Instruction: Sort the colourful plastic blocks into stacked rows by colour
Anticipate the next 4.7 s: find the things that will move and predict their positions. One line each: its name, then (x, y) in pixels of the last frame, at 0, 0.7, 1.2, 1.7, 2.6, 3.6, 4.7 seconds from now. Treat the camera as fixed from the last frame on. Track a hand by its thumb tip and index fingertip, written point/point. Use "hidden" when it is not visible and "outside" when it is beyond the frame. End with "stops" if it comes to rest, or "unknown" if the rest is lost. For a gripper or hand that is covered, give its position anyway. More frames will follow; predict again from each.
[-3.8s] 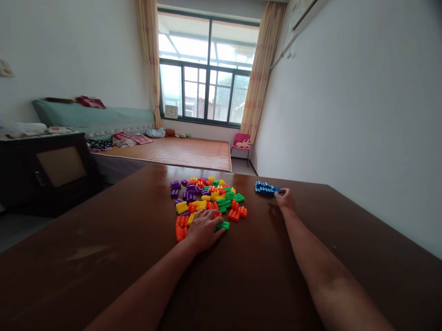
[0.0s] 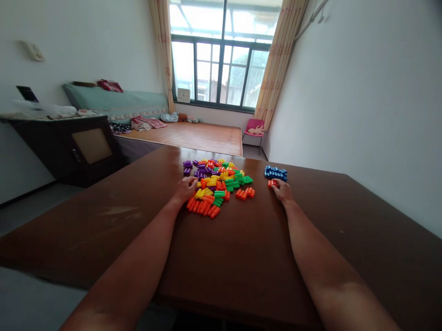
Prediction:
orange plastic block: hidden hidden (221, 187) (278, 180) hidden (273, 182) (273, 182)
orange plastic block: hidden hidden hidden hidden hidden (203, 184) (279, 184)
left hand: (197, 181)/(198, 180) (208, 188)/(205, 184) (222, 189)/(223, 187) (203, 174)/(204, 174) (194, 188)/(193, 187) (206, 189)/(204, 183) (209, 185)/(213, 184)
right hand: (272, 185)/(272, 180) (251, 183)/(247, 179) (220, 192)/(219, 183) (279, 177)/(284, 178) unknown

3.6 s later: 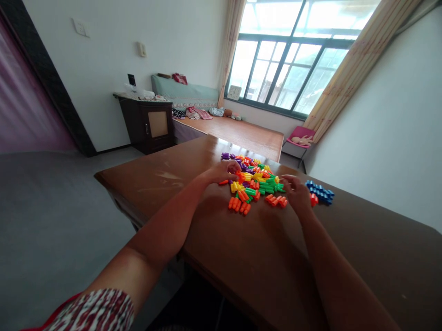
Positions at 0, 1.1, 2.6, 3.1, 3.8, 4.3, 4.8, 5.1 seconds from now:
orange plastic block: (239, 175) (319, 204) (319, 200) stops
orange plastic block: hidden hidden (245, 188) (282, 179) (323, 202) (318, 201) (321, 202) (323, 203)
left hand: (240, 181)/(239, 175) (243, 179)/(246, 179) (246, 194)/(249, 186) (248, 180)/(248, 172) (220, 163)/(222, 159) (232, 166)/(236, 164) (245, 182)/(248, 184) (258, 197)/(259, 187)
right hand: (283, 181)/(280, 178) (323, 204)/(327, 201) (264, 186)/(260, 184) (286, 180)/(283, 177) (324, 198)/(325, 200) (317, 198)/(321, 200) (314, 189)/(312, 186) (288, 185)/(285, 182)

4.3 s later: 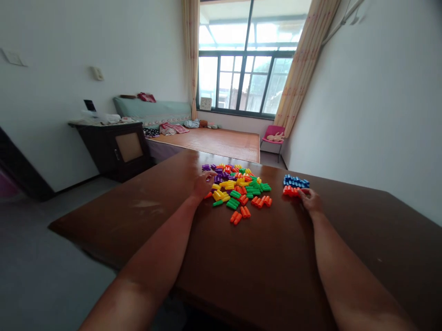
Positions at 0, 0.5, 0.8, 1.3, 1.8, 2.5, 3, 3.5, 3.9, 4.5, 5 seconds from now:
orange plastic block: hidden hidden hidden (239, 195) (245, 189) (315, 188) (307, 195) stops
orange plastic block: hidden hidden hidden hidden hidden (241, 202) (241, 202) (241, 196) (244, 193) (311, 193) (311, 194)
left hand: (214, 178)/(218, 175) (231, 191)/(234, 192) (245, 203)/(245, 192) (240, 199)/(240, 194) (243, 185)/(243, 184) (240, 193)/(242, 189) (237, 192)/(240, 190) (238, 198)/(243, 195) (243, 190)/(243, 184) (242, 191)/(242, 189) (246, 214)/(248, 205)
right hand: (298, 190)/(302, 191) (294, 183)/(291, 180) (270, 184)/(267, 182) (255, 193)/(251, 190) (250, 188)/(248, 180) (312, 186)/(314, 187) (313, 195)/(312, 195) (266, 183)/(263, 182) (248, 198)/(244, 188) (308, 192)/(314, 194) (313, 183)/(313, 182)

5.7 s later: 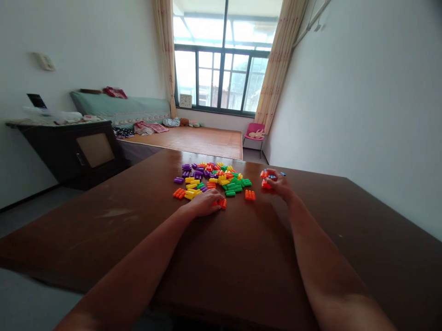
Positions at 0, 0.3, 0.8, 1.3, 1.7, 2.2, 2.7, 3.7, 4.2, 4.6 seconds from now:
orange plastic block: (265, 176) (296, 190) (290, 189) stops
orange plastic block: hidden hidden hidden hidden hidden (217, 173) (225, 181) (292, 185) (293, 188) (293, 189)
left hand: (220, 208)/(225, 202) (221, 207)/(225, 202) (219, 205)/(223, 201) (207, 188)/(210, 186) (213, 194)/(211, 194) (219, 177)/(221, 173) (225, 184)/(229, 180) (216, 189)/(224, 186) (209, 182)/(213, 177) (221, 190)/(221, 185)
right hand: (266, 181)/(265, 175) (293, 192)/(296, 187) (294, 185)/(295, 177) (242, 183)/(238, 183) (238, 187)/(235, 187) (245, 182)/(242, 187) (242, 182)/(240, 185) (296, 183)/(298, 188) (301, 184)/(299, 184) (277, 178)/(272, 172)

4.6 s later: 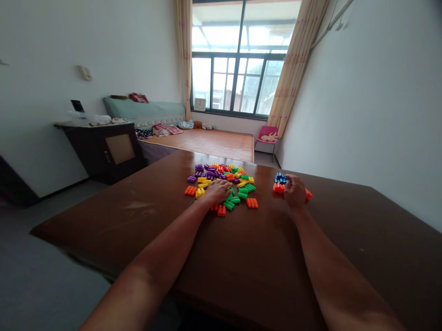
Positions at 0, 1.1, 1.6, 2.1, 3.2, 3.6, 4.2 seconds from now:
orange plastic block: hidden (248, 192) (280, 197) hidden hidden hidden hidden
left hand: (232, 190)/(232, 186) (238, 194)/(241, 181) (233, 192)/(238, 185) (212, 166)/(212, 162) (231, 167)/(229, 166) unknown
right hand: (290, 182)/(285, 176) (251, 195)/(251, 189) (279, 196)/(286, 200) (263, 187)/(266, 195) (260, 186)/(263, 193) (263, 185)/(265, 193) (259, 188)/(262, 194)

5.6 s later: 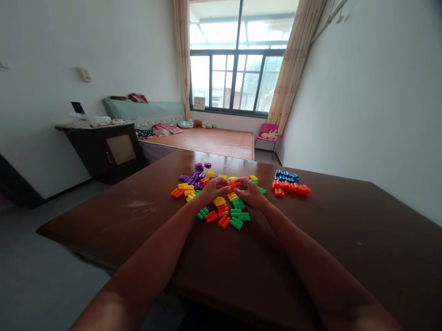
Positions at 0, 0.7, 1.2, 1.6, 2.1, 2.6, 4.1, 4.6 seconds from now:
orange plastic block: (233, 185) (283, 188) (279, 188) stops
orange plastic block: hidden hidden hidden (215, 191) (215, 191) (218, 182) (235, 183) (292, 196)
left hand: (232, 188)/(229, 186) (221, 178)/(221, 176) (215, 187)/(221, 185) (213, 190)/(216, 189) (214, 192)/(215, 190) (217, 186)/(221, 180) (237, 189)/(233, 181) (228, 183)/(230, 180)
right hand: (235, 189)/(236, 182) (281, 188)/(287, 192) (278, 180)/(282, 183) (254, 184)/(255, 185) (245, 189)/(246, 191) (246, 190)/(245, 192) (242, 183)/(239, 183) (292, 193)/(295, 196)

